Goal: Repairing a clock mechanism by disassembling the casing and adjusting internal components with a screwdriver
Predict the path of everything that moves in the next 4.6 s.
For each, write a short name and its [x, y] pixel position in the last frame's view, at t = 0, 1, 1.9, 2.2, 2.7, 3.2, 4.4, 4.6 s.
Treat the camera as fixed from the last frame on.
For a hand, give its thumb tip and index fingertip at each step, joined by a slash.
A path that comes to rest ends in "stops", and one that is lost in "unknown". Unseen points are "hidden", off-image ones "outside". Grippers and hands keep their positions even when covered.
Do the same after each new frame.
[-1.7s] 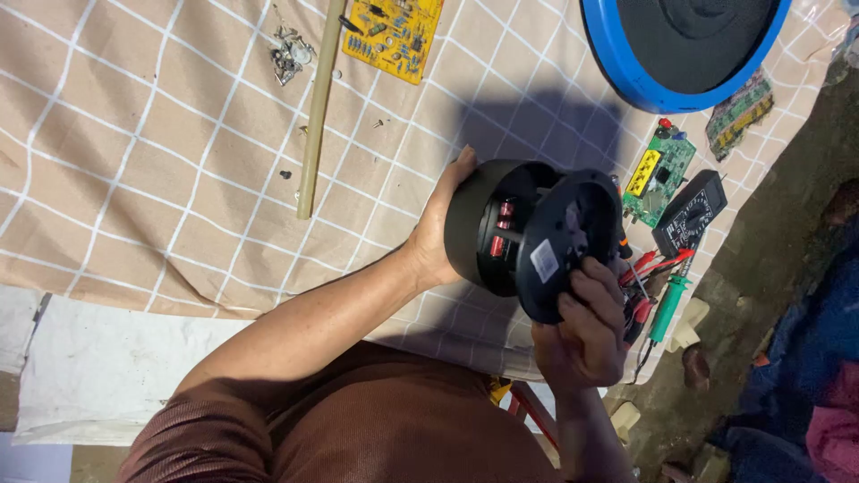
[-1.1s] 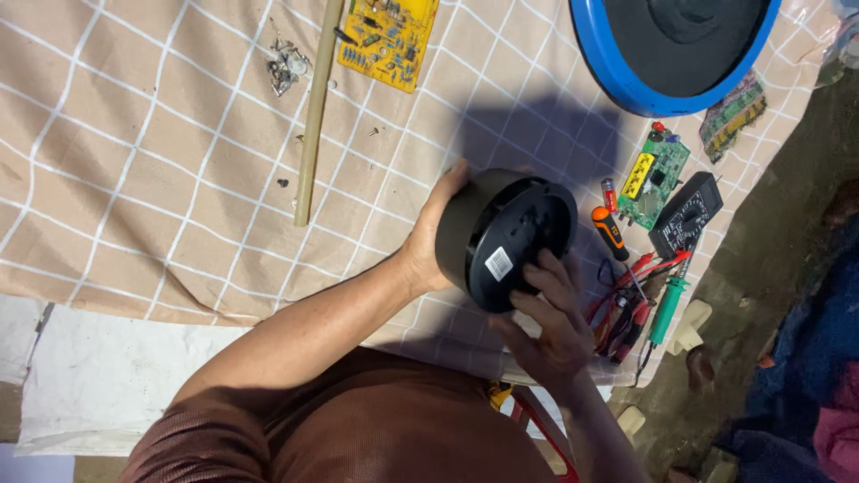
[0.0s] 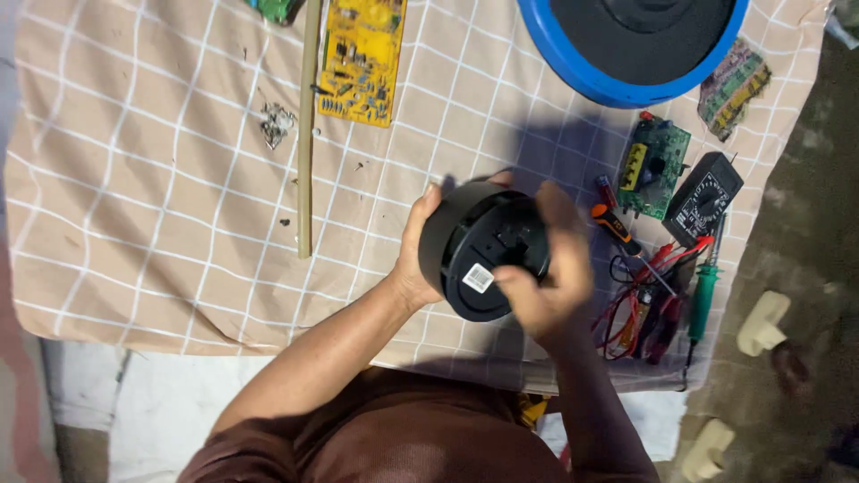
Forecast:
round black clock body: [470, 241] [532, 363] [525, 373] [502, 362] [492, 361] [472, 342] [487, 354] [477, 356]
round black back cover with barcode sticker: [497, 262] [523, 376] [522, 383] [509, 368] [609, 372] [564, 246] stops
left hand: [437, 179]/[502, 178] [522, 354]/[518, 307] [480, 317]/[520, 314] [469, 303]/[519, 314] [448, 304]/[499, 313] [416, 290]/[469, 294] [443, 300]/[496, 310] [448, 318]/[483, 312]
right hand: [490, 270]/[545, 202] [556, 374]/[571, 327] [579, 371]/[568, 337] [552, 346]/[564, 332] [638, 363]/[613, 349] [586, 277]/[623, 275] [516, 342]/[546, 315] [506, 327]/[503, 300]

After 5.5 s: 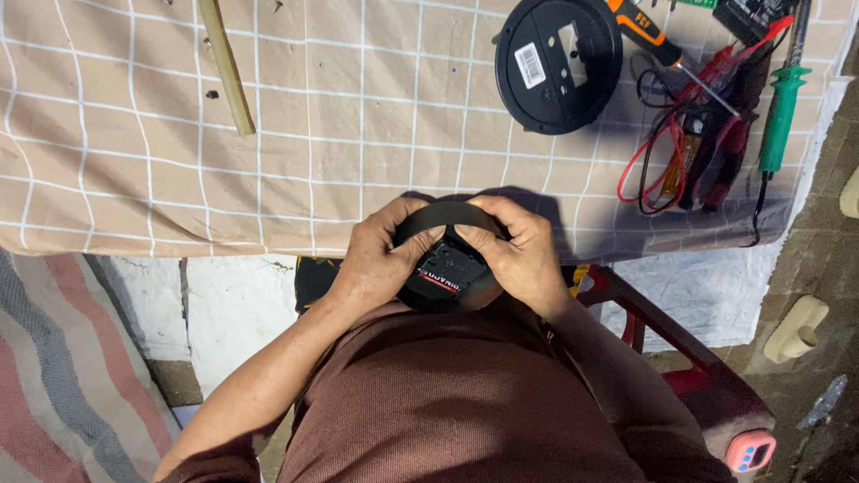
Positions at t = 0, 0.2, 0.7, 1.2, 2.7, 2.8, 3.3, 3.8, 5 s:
round black clock body: [451, 255] [450, 256] [450, 256] [442, 191] [432, 93] [431, 73] stops
left hand: [445, 227]/[439, 217] [452, 234]/[443, 214] [447, 223]/[443, 221] [395, 181]/[399, 163] [396, 124]/[353, 81] [416, 152]/[352, 81] [433, 187]/[344, 58] [424, 164]/[351, 62] [402, 148]/[388, 109]
right hand: [458, 224]/[459, 209] [461, 232]/[462, 208] [461, 230]/[460, 208] [473, 233]/[480, 200] [586, 64]/[592, 53] [543, 62]/[574, 37] [537, 89]/[568, 26] [546, 97]/[580, 49] unknown

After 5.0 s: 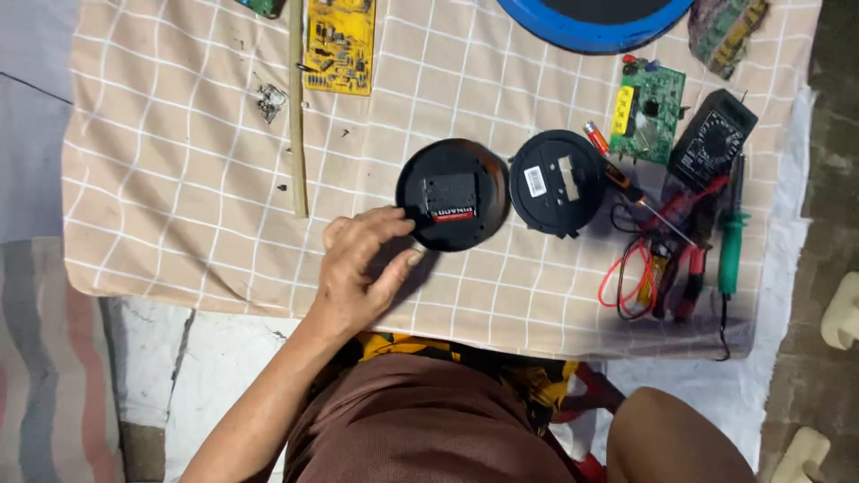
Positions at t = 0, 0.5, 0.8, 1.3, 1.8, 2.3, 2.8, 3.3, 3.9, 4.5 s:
round black back cover with barcode sticker: [557, 181] [557, 181] [546, 183] [613, 228] [457, 203] [442, 199] [446, 202] [438, 192] [434, 188] [430, 181]
left hand: [417, 255]/[411, 227] [542, 255]/[550, 229] [549, 233]/[559, 219] [563, 272]/[579, 268] [407, 244]/[425, 232] [391, 209]/[407, 198] [369, 203]/[391, 175] [399, 210]/[398, 180] [398, 202]/[394, 175] [398, 195]/[390, 168]

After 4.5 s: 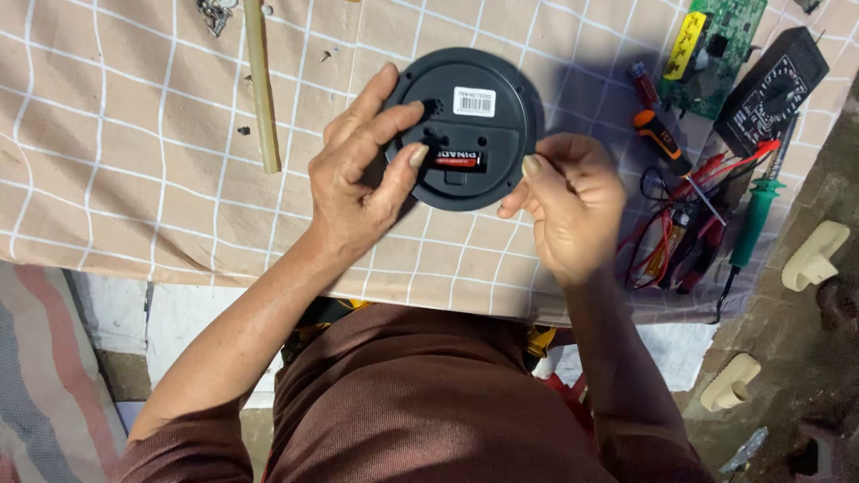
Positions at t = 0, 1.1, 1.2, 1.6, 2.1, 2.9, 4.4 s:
round black back cover with barcode sticker: [460, 129] [459, 124] [458, 125] [456, 121] [451, 122] [468, 127] [477, 123]
left hand: [421, 149]/[412, 111] [418, 156]/[412, 108] [418, 156]/[412, 109] [418, 161]/[415, 115] [420, 149]/[412, 105] [448, 232]/[520, 78] [458, 224]/[530, 79]
right hand: [527, 164]/[540, 154] [524, 175]/[534, 143] [525, 174]/[534, 143] [523, 173]/[538, 140] [510, 180]/[502, 166] [512, 178]/[506, 173] [506, 178]/[508, 187]

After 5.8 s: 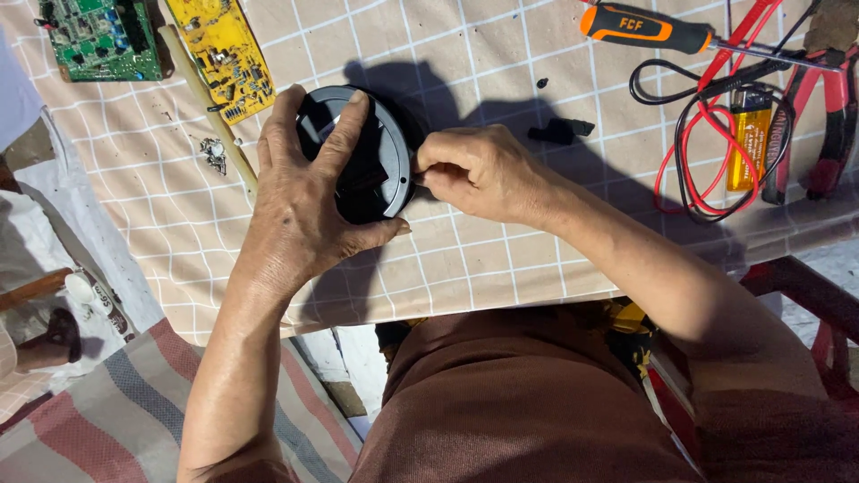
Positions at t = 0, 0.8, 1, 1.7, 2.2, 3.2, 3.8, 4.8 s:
round black back cover with barcode sticker: [352, 154] [349, 155] [352, 158] [354, 154] [351, 156] [358, 158] [364, 160] [347, 171]
left hand: [401, 232]/[362, 99] [409, 228]/[348, 99] [411, 229]/[353, 98] [407, 225]/[355, 95] [404, 230]/[352, 99] [416, 228]/[366, 106] [415, 235]/[371, 112] [350, 202]/[272, 132]
right hand: [431, 172]/[427, 174] [430, 166]/[409, 150] [432, 165]/[409, 142] [433, 157]/[418, 154] [431, 159]/[422, 159] [439, 162]/[421, 156] [442, 159]/[420, 149] [439, 143]/[439, 130]

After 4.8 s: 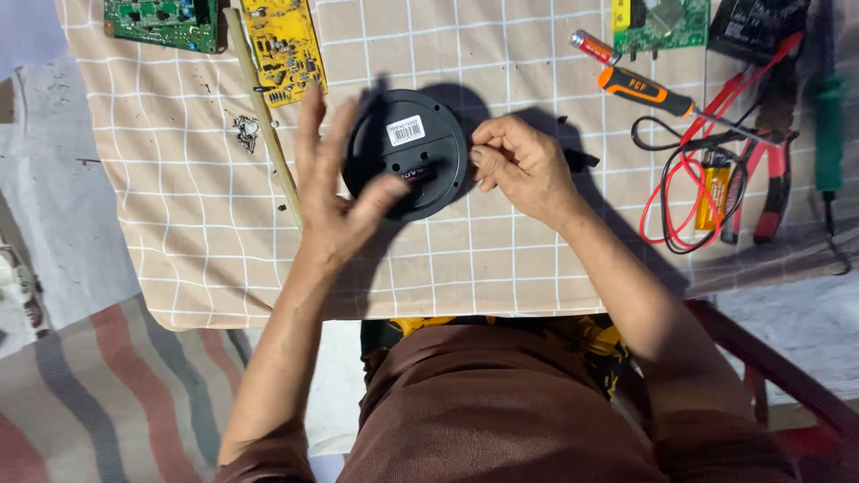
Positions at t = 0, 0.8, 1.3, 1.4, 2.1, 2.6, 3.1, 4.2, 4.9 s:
round black back cover with barcode sticker: [405, 154] [392, 156] [403, 152] [405, 150] [400, 158] [408, 162] [419, 168] [421, 170] [435, 166]
left hand: [399, 184]/[350, 106] [328, 173]/[330, 154] [329, 172]/[328, 155] [329, 171]/[328, 154] [326, 171]/[327, 156] [335, 177]/[328, 153] [368, 181]/[347, 152] [348, 174]/[347, 159] [362, 181]/[362, 170]
right hand: [473, 153]/[475, 141] [393, 149]/[360, 99] [393, 105]/[381, 77] [393, 97]/[380, 73] [381, 105]/[368, 89] [390, 103]/[374, 91] [396, 114]/[385, 105] [394, 123]/[384, 113] [412, 117]/[393, 107]

